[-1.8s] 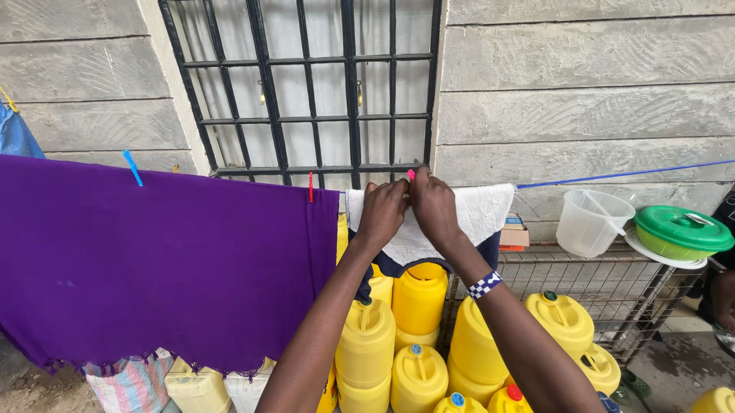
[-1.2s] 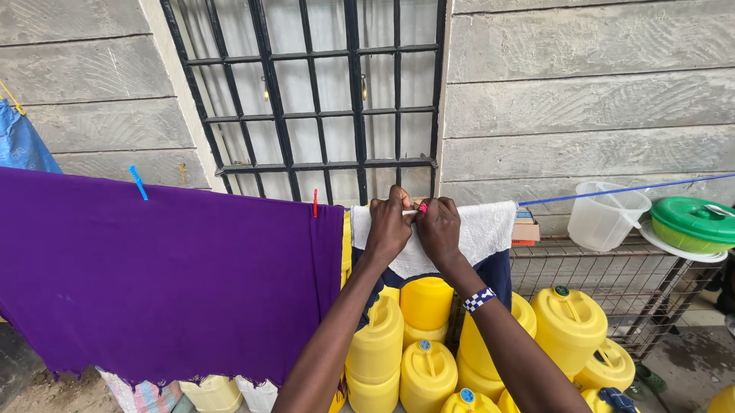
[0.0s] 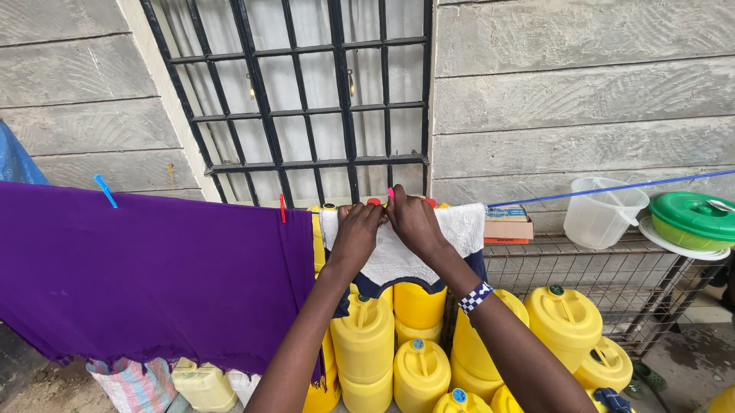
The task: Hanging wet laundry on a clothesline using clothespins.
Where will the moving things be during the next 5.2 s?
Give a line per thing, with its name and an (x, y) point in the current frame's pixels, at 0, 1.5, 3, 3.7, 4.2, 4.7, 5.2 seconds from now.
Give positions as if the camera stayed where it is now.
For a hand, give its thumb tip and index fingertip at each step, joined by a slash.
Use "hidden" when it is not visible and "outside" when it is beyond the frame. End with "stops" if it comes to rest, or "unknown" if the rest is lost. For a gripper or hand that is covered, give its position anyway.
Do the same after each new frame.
white and navy shirt: (402, 250) (500, 208) stops
bright pink-red clothespin: (390, 193) outside outside outside outside outside hidden
left hand: (376, 223)/(381, 215) outside outside outside outside outside outside
right hand: (389, 198)/(396, 197) outside outside outside outside outside outside

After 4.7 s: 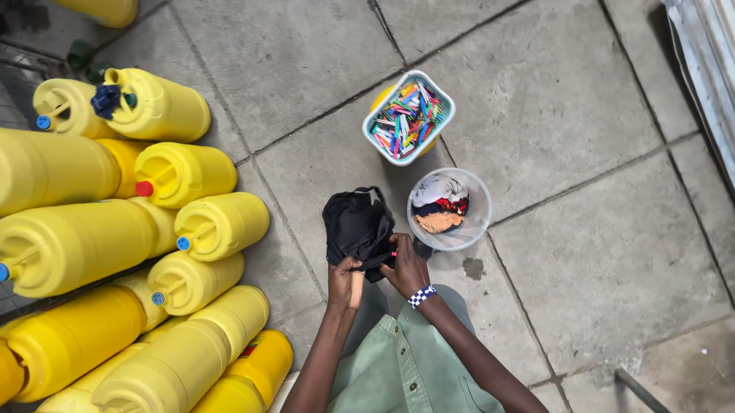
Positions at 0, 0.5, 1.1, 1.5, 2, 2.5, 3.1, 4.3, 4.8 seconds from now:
bright pink-red clothespin: (394, 254) hidden hidden hidden hidden outside hidden hidden hidden
black bra: (358, 232) (229, 214) (157, 222) (105, 194) (4, 205) outside hidden outside outside
left hand: (357, 262)/(353, 248) (216, 203)/(209, 190) (131, 239)/(156, 206) (95, 221)/(99, 217) (82, 231)/(70, 236) outside unknown
right hand: (381, 267)/(392, 241) (270, 238)/(253, 225) (142, 248)/(137, 248) (62, 177)/(70, 164) outside outside unknown

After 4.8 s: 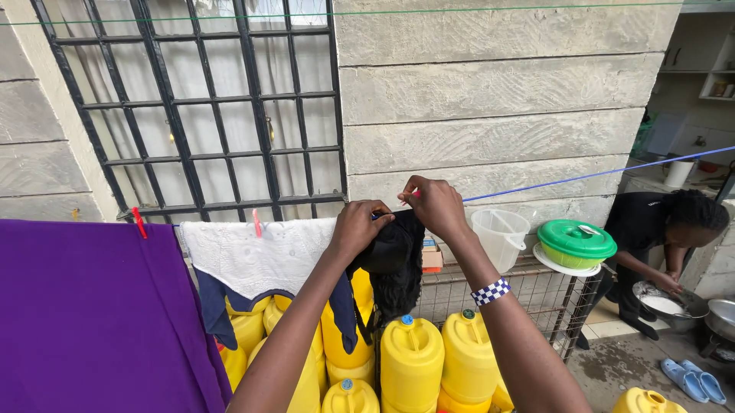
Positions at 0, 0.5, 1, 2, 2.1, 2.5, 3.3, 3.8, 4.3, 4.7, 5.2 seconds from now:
bright pink-red clothespin: (413, 194) (393, 218) hidden hidden hidden hidden hidden hidden hidden hidden hidden
black bra: (394, 262) (396, 279) (390, 290) (383, 292) (383, 291) (378, 283) (383, 230) hidden hidden hidden hidden
left hand: (393, 220)/(389, 214) (388, 225)/(387, 219) (379, 243)/(381, 236) (370, 248)/(373, 243) (369, 248)/(375, 244) (378, 250)/(375, 241) (421, 324)/(433, 313) outside outside outside outside
right hand: (400, 194)/(410, 195) (397, 211)/(399, 206) (389, 237)/(402, 223) (384, 242)/(389, 240) (384, 241)/(390, 241) (386, 238)/(390, 239) (434, 316)/(437, 291) outside outside outside outside

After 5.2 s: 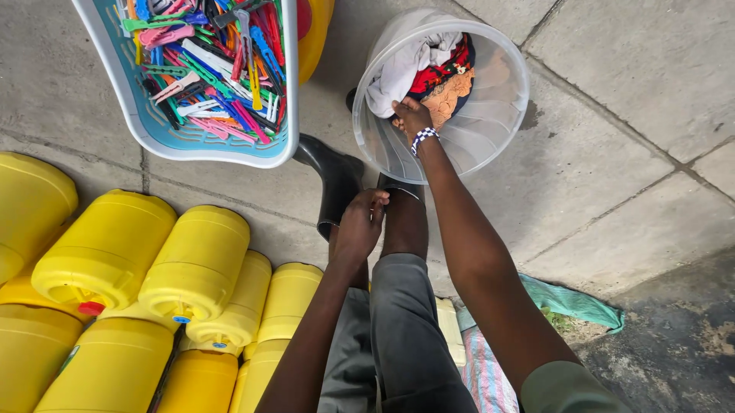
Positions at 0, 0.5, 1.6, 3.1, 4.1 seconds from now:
white cloth with black print and red trim: (402, 71) (401, 70) (430, 168) (440, 146) (457, 148)
orange lace garment: (448, 96) (433, 110) (462, 98) stops
left hand: (379, 202)/(384, 196) (393, 200)/(396, 193) (413, 179)/(398, 182) (391, 209)/(384, 218) (467, 259)/(459, 219)
right hand: (394, 103)/(395, 106) (433, 125)/(440, 107) (478, 229)/(477, 187) (499, 179)/(489, 165) (506, 213)/(491, 192)

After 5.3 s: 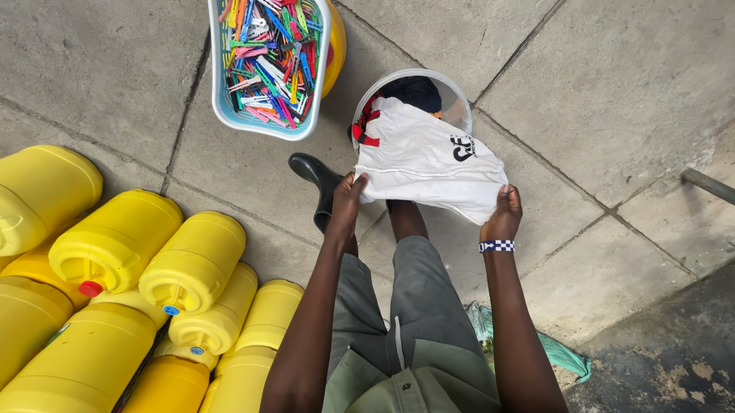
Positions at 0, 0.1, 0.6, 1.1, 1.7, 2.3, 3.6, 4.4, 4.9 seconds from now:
white cloth with black print and red trim: (425, 161) (420, 160) (401, 145) (382, 179) (404, 162) (449, 238) (423, 245) (474, 247) (526, 267)
left hand: (364, 174)/(372, 177) (360, 179)/(355, 180) (384, 178)/(383, 177) (374, 202)/(380, 192) (332, 199)/(327, 189) (393, 262)/(389, 229) (399, 309)/(402, 286) (352, 212)/(334, 203) (477, 259)/(464, 251)
right hand: (505, 186)/(501, 190) (493, 183)/(483, 192) (415, 201)/(406, 192) (396, 136)/(395, 137) (484, 187)/(475, 165) (530, 241)/(547, 239) (464, 206)/(462, 179) (630, 309)/(594, 252) (511, 325)/(507, 281)

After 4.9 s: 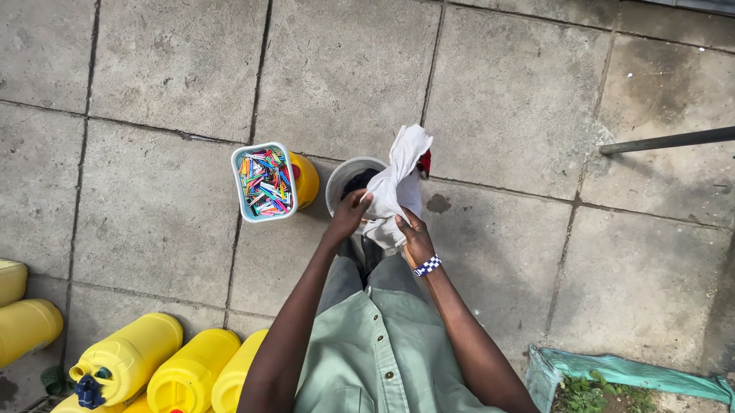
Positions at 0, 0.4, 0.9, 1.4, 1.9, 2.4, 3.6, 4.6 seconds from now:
white cloth with black print and red trim: (395, 189) (400, 189) (372, 197) (374, 182) (394, 187) (408, 190) (361, 188) (263, 239)
left hand: (370, 196)/(369, 201) (379, 194)/(385, 193) (378, 177)/(374, 177) (388, 197)/(386, 181) (384, 180)/(385, 172) (391, 193)/(390, 182) (329, 222)/(306, 177) (267, 254)/(261, 248)
right hand: (397, 217)/(393, 203) (430, 209)/(432, 195) (388, 230)/(422, 186) (395, 193)/(392, 190) (404, 204)/(394, 185) (418, 207)/(415, 191) (423, 184)/(413, 174) (295, 225)/(291, 207)

